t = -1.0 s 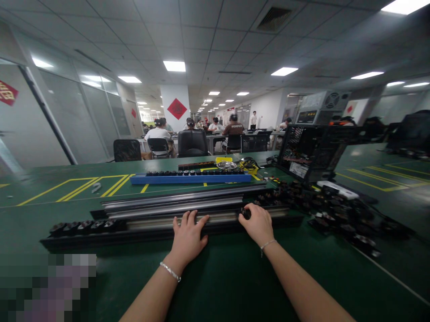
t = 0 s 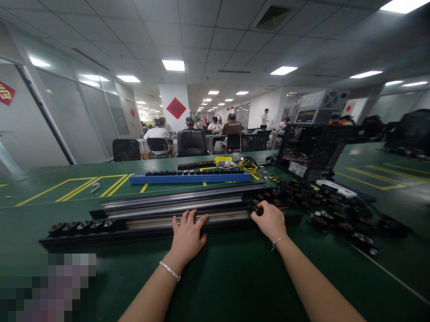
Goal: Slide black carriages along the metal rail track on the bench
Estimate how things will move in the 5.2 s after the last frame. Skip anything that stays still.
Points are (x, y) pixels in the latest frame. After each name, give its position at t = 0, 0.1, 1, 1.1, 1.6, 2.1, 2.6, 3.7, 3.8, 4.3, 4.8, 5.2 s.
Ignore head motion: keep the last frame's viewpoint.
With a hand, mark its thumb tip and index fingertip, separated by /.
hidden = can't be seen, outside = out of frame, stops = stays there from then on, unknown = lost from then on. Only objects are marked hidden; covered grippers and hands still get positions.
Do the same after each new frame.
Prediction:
black carriage block: (259, 211) (261, 211) (267, 210) (268, 210) (273, 210) (277, 209) (281, 209) (286, 209) (287, 209) (291, 209) (295, 209) (299, 209)
right hand: (255, 212)/(257, 210) (256, 211)/(259, 210) (263, 211)/(265, 210) (264, 211)/(266, 210) (269, 210)/(270, 208) (273, 210)/(275, 209) (276, 210)/(278, 207) (281, 210)/(283, 207) (281, 210)/(284, 206) (284, 209)/(287, 206) (290, 209)/(292, 205) (293, 208)/(296, 205)

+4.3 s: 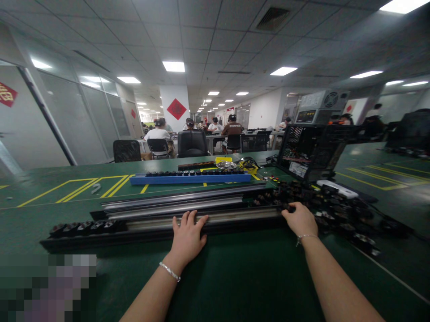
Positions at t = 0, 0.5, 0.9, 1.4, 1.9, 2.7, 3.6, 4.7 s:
black carriage block: (292, 209) (296, 209) (299, 209) (303, 209) (318, 210) hidden hidden hidden
black carriage block with silver center: (110, 225) (110, 225) (110, 225) (110, 225) (110, 225) hidden (112, 224) (124, 222)
left hand: (204, 235)/(207, 216) (203, 234)/(207, 216) (204, 234)/(207, 216) (203, 235)/(207, 216) (204, 234)/(207, 216) (140, 216)/(124, 214) (134, 216)/(122, 216) (141, 217)/(132, 215)
right hand: (285, 209)/(288, 206) (290, 210)/(293, 206) (293, 209)/(297, 205) (296, 209)/(300, 205) (316, 213)/(317, 204) (307, 211)/(304, 206) (287, 211)/(282, 205) (285, 210)/(281, 205)

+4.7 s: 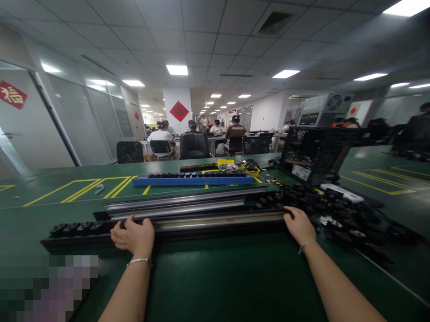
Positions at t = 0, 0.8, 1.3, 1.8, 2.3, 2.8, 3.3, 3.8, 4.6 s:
black carriage block with silver center: (126, 224) (140, 224) (145, 223) (150, 221) (160, 221) (167, 219) (172, 219) (178, 219) (189, 220)
left hand: (143, 218)/(134, 217) (148, 219)/(134, 213) (150, 219)/(139, 215) (155, 220)/(146, 216) (164, 220)/(156, 214) (171, 219)/(164, 213) (178, 217)/(171, 212) (181, 217)/(175, 211) (185, 219)/(181, 211)

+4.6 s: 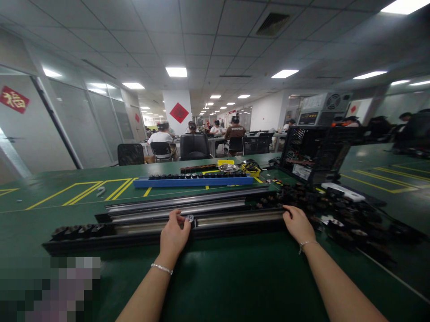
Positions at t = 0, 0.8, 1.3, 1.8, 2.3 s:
black carriage block with silver center: (189, 221) (197, 221) (202, 221) (207, 221) (211, 219)
left hand: (186, 220)/(182, 212) (189, 223)/(189, 222) (193, 226)/(195, 224) (198, 229)/(200, 225) (203, 232)/(205, 226)

